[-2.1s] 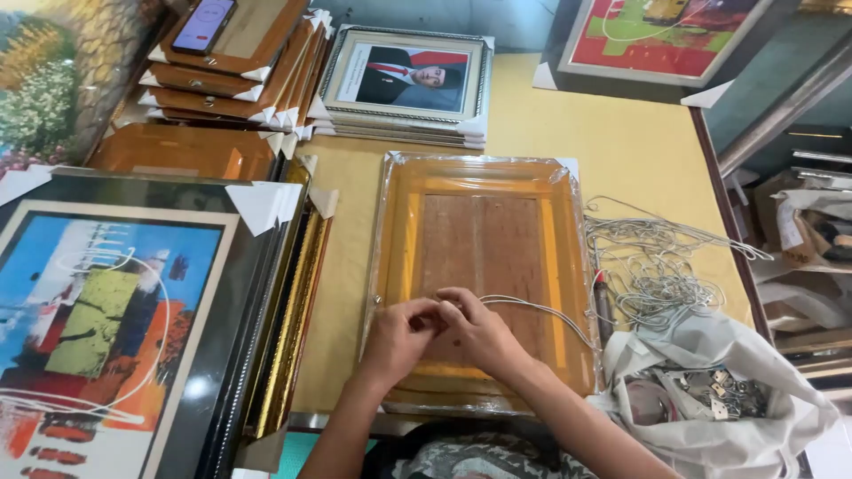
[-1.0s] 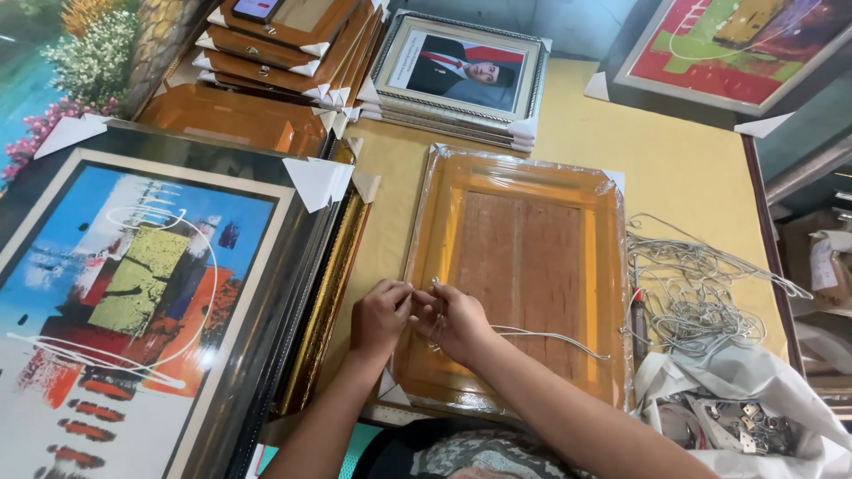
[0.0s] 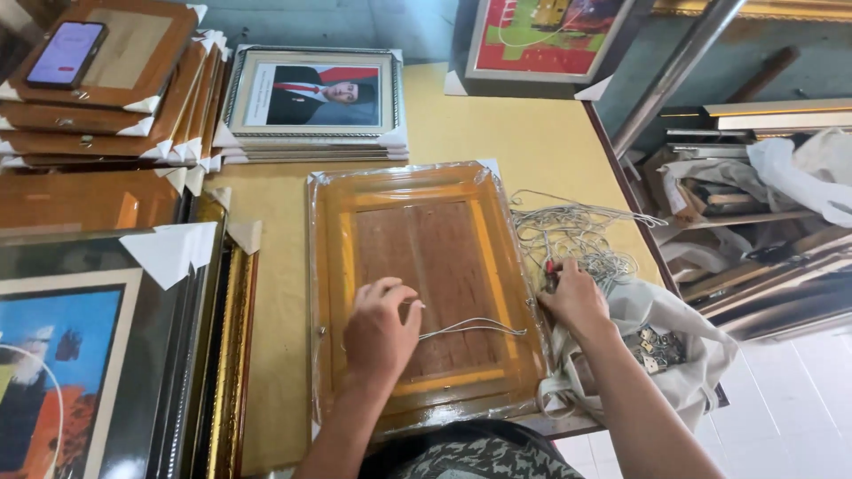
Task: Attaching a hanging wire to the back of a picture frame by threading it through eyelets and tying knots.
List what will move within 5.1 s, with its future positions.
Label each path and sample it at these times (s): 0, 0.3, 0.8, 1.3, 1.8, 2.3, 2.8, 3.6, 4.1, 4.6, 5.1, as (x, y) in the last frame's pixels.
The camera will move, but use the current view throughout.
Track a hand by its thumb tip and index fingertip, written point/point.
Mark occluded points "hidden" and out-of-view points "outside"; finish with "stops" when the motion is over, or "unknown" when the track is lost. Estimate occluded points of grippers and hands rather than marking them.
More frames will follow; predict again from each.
red-collared screwdriver: (552, 277) (528, 277) (470, 277) (522, 281) (456, 311) (450, 303) (378, 365) (366, 343) (355, 344) (362, 355) (361, 351)
white hanging cord: (453, 327) (434, 295) (405, 320) stops
left hand: (414, 307)/(414, 300) (468, 306)/(472, 295) (472, 298)/(461, 300) (431, 359)/(431, 374) (383, 347)/(386, 330) (383, 345)/(386, 327) (374, 351)/(393, 345) (314, 339)/(315, 328) stops
right hand: (539, 296)/(553, 275) (536, 295)/(527, 272) (558, 278)/(557, 264) (527, 259)/(517, 278) (464, 318)/(445, 307) (467, 304)/(439, 300) (390, 347)/(379, 348) (378, 354)/(364, 339) (372, 362)/(349, 343) (367, 374)/(352, 346) (362, 367)/(350, 344)

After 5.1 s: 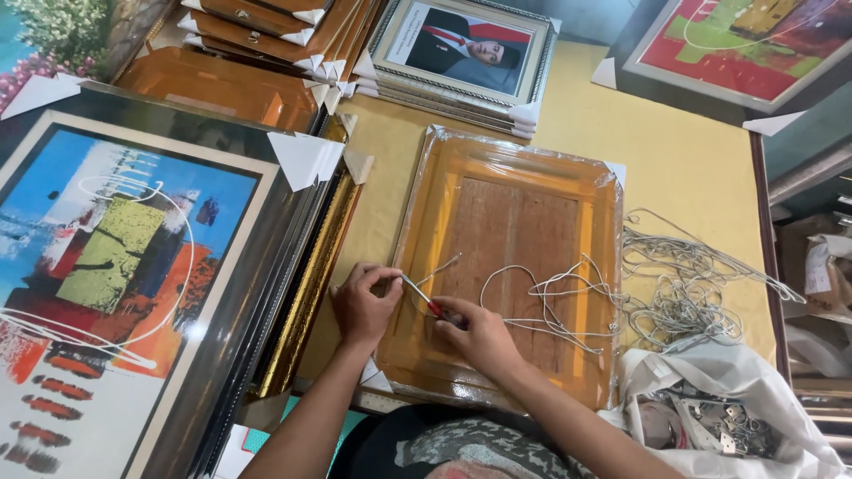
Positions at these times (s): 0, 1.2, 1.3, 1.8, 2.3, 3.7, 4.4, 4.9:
red-collared screwdriver: (439, 311) (535, 234) stops
white hanging cord: (485, 298) (485, 298) (485, 298) (513, 312) (531, 318) (545, 337) (524, 343) (501, 365)
left hand: (399, 281)/(400, 276) (391, 272)/(388, 273) (415, 266)/(410, 261) (460, 262)/(458, 263) (517, 289)/(526, 283) (553, 321)/(534, 312) (495, 324)/(489, 305) (425, 296)/(412, 282)
right hand: (437, 327)/(431, 301) (615, 288)/(612, 270) (602, 292)/(601, 277) (701, 294)/(721, 270) (533, 292)/(545, 297) (537, 337)/(540, 345) (505, 339)/(506, 297) (432, 302)/(433, 288)

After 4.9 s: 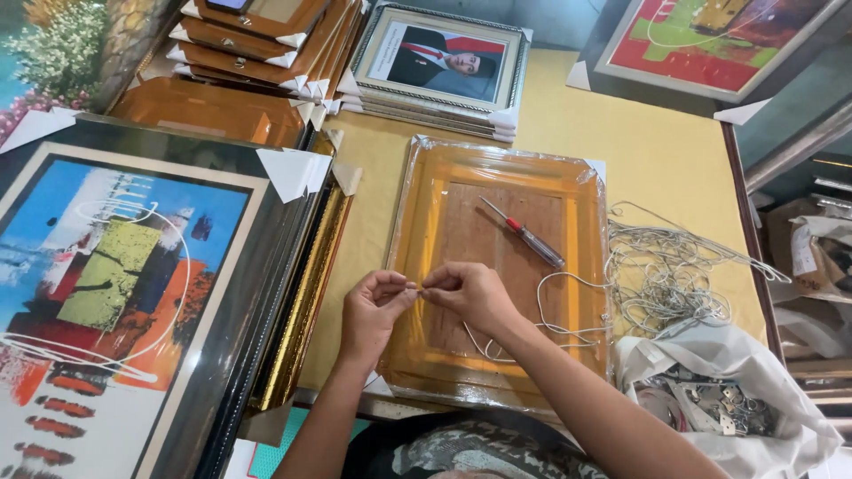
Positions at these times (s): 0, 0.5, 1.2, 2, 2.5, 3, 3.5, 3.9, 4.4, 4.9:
white hanging cord: (490, 349) (513, 325) stops
left hand: (417, 293)/(404, 281) (388, 287)/(386, 284) (388, 286)/(384, 283) (385, 288)/(389, 268) (392, 284)/(392, 285) (393, 280)/(386, 287) (396, 278)/(391, 290) (397, 286)/(394, 289) (395, 290)/(393, 289) (393, 282)/(391, 298)
right hand: (424, 299)/(424, 285) (406, 296)/(417, 285) (400, 292)/(409, 282) (401, 289)/(404, 276) (398, 295)/(402, 280) (397, 286)/(399, 279) (402, 289)/(405, 284) stops

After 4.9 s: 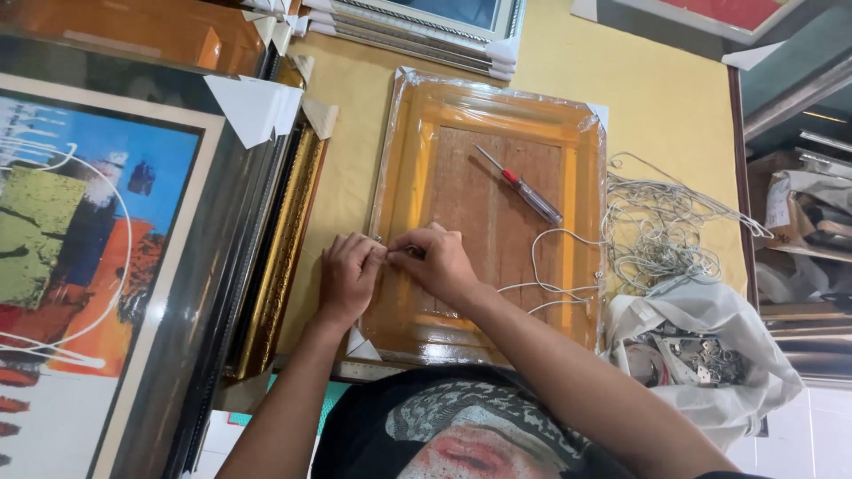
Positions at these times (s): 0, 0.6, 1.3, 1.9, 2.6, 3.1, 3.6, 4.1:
left hand: (383, 245)/(380, 262) (373, 248)/(369, 242) (371, 249)/(371, 243) (376, 244)/(375, 240) (374, 241)/(377, 232) (373, 238)/(374, 234) (369, 239)/(369, 232) (375, 238)/(374, 237)

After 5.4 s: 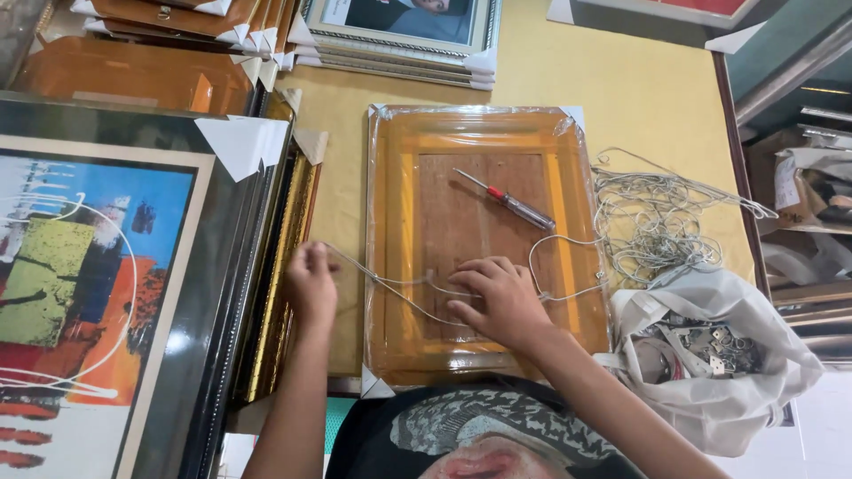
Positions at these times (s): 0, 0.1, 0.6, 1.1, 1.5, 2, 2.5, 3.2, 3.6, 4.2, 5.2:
white hanging cord: (429, 290) (417, 290) (442, 277) (481, 277) (459, 288) (451, 270) (534, 237) (553, 252) (511, 253) (487, 288) (559, 259)
left hand: (319, 251)/(324, 249) (282, 228)/(288, 225) (347, 263)/(356, 264) (437, 283)/(423, 259) (441, 282)/(420, 263) (428, 260)/(422, 241) (453, 285)/(445, 253) (398, 269)/(413, 249) (367, 250)/(377, 239) (441, 282)/(438, 285) (581, 257)/(576, 264)
right hand: (453, 305)/(452, 282) (438, 313)/(441, 277) (448, 271)/(450, 277) (485, 285)/(481, 230) (463, 286)/(454, 253) (478, 266)/(481, 256) (661, 204)/(714, 237) (755, 185)/(766, 200) (661, 218)/(682, 214) (534, 287)/(546, 282) (692, 255)/(677, 283)

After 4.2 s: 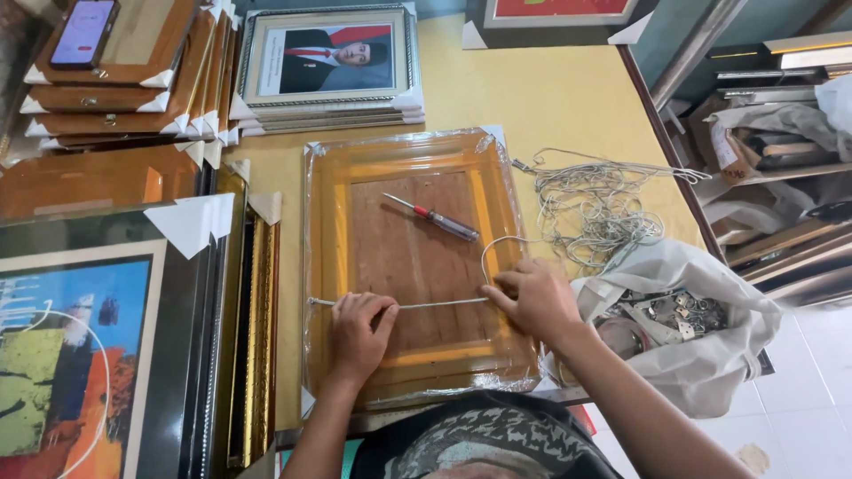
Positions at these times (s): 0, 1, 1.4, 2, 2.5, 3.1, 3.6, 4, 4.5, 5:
white hanging cord: (442, 303) (493, 263) (490, 253) (474, 283) (446, 288) (460, 279) (432, 284) (331, 301) (382, 186) (510, 190)
left hand: (398, 307)/(397, 310) (513, 257)/(512, 264) (576, 230)/(579, 230) (550, 268)/(550, 264) (524, 280)/(520, 277) (471, 279)/(469, 274) (310, 306)/(311, 307) (283, 283)/(279, 288) (319, 203)/(324, 194) (408, 208)/(414, 218)
right hand: (483, 293)/(496, 286) (611, 233)/(606, 262) (584, 238)/(569, 231) (577, 263)/(574, 254) (544, 279)/(543, 271) (546, 278)/(541, 258) (388, 324)/(372, 301) (382, 307)/(365, 282) (358, 187)/(330, 202) (631, 159)/(614, 165)

